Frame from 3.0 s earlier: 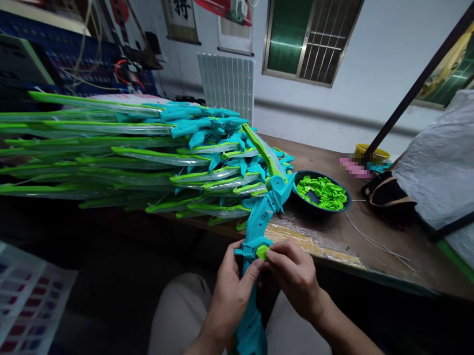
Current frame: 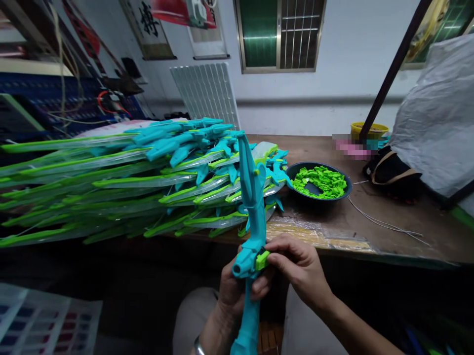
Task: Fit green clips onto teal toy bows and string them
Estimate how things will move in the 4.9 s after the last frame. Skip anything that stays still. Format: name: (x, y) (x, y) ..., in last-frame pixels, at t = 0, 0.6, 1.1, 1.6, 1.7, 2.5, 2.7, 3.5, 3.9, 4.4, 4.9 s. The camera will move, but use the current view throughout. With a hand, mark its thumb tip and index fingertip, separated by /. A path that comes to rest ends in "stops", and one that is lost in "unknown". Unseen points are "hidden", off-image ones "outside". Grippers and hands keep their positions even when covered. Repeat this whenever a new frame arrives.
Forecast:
teal toy bow with green limbs: (250, 258) (253, 259) (255, 259) (275, 283) (283, 288) (292, 332) outside (277, 312) (270, 313) (274, 319) (269, 327)
small green clip: (262, 259) (264, 261) (265, 262) (276, 292) (279, 299) (296, 342) outside (282, 315) (275, 315) (278, 323) (275, 332)
left hand: (253, 252)/(267, 258) (254, 254)/(265, 263) (260, 250)/(261, 267) unknown
right hand: (268, 257)/(265, 253) (270, 262)/(268, 260) (269, 269)/(266, 259) (271, 291)/(268, 285) (277, 320)/(277, 307) outside outside (273, 314)/(283, 299) (264, 313)/(275, 301) (271, 318)/(270, 286) (278, 344)/(264, 333)

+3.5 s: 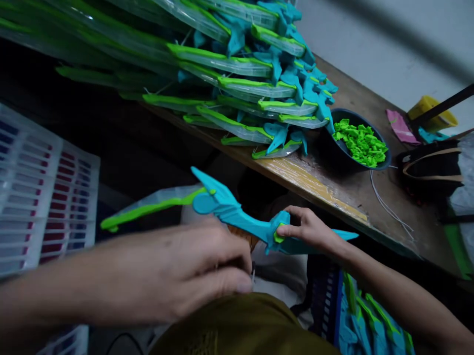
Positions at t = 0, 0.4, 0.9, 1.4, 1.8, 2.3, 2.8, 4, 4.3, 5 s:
teal toy bow with green limbs: (274, 232) (268, 230) (271, 235) (266, 239) (263, 241) (263, 245) (263, 244) (269, 245) (270, 245) (266, 233)
small green clip: (278, 236) (273, 233) (274, 240) (271, 245) (269, 248) (272, 253) (272, 255) (272, 252) (272, 252) (268, 241)
right hand: (273, 232)/(280, 225) (268, 229)/(275, 224) (271, 235)/(275, 212) (274, 254)/(266, 243) (273, 254)/(267, 244) (281, 249)/(269, 249) (274, 250)/(262, 240) (271, 252)/(273, 236) (272, 247)/(272, 236) (267, 238)/(270, 224)

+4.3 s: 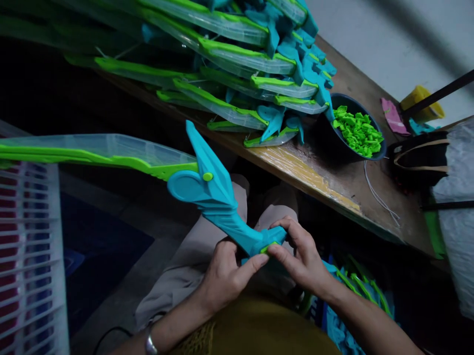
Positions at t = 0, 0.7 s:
teal toy bow with green limbs: (267, 241) (262, 229)
small green clip: (269, 248) (264, 236)
left hand: (264, 255)/(256, 258) (261, 237)/(256, 236)
right hand: (269, 244)/(269, 232) (263, 234)/(266, 219)

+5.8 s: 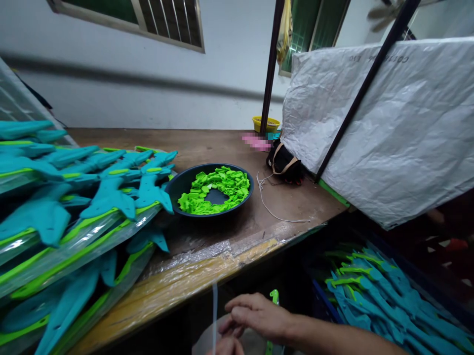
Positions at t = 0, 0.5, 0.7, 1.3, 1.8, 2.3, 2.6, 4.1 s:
teal toy bow with green limbs: (273, 330) (273, 330) (273, 330) outside outside outside outside hidden
white string: (215, 316) (232, 304) (256, 307) (317, 315) (287, 297) hidden hidden outside
right hand: (226, 312)/(226, 322) (223, 307)/(212, 307) (218, 338)/(205, 334) (315, 287)/(314, 293) (283, 291)/(282, 297) (283, 294)/(283, 307) (284, 296)/(283, 310) outside

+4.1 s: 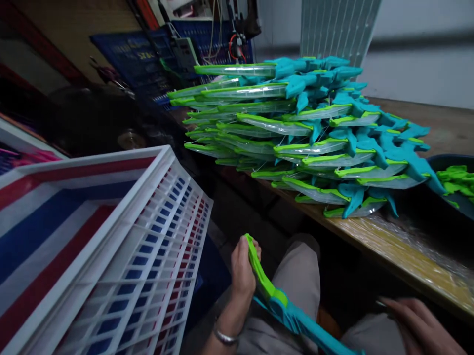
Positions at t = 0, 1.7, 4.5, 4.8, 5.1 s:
teal toy bow with green limbs: (330, 342) (242, 288) hidden hidden hidden
white string: (381, 304) (250, 286) hidden hidden outside
left hand: (245, 234)/(254, 243) (230, 277)/(261, 292) unknown
right hand: (371, 300)/(361, 290) (252, 290)/(251, 292) unknown

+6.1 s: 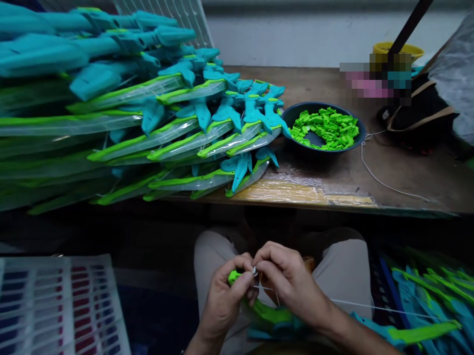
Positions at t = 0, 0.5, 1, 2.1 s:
teal toy bow with green limbs: (315, 330) (317, 340) (316, 341) (312, 342)
white string: (355, 305) (343, 305) (342, 304) (341, 300)
right hand: (258, 262)/(256, 275) (264, 272)/(257, 282) (262, 282)/(256, 289) (262, 278)/(260, 289)

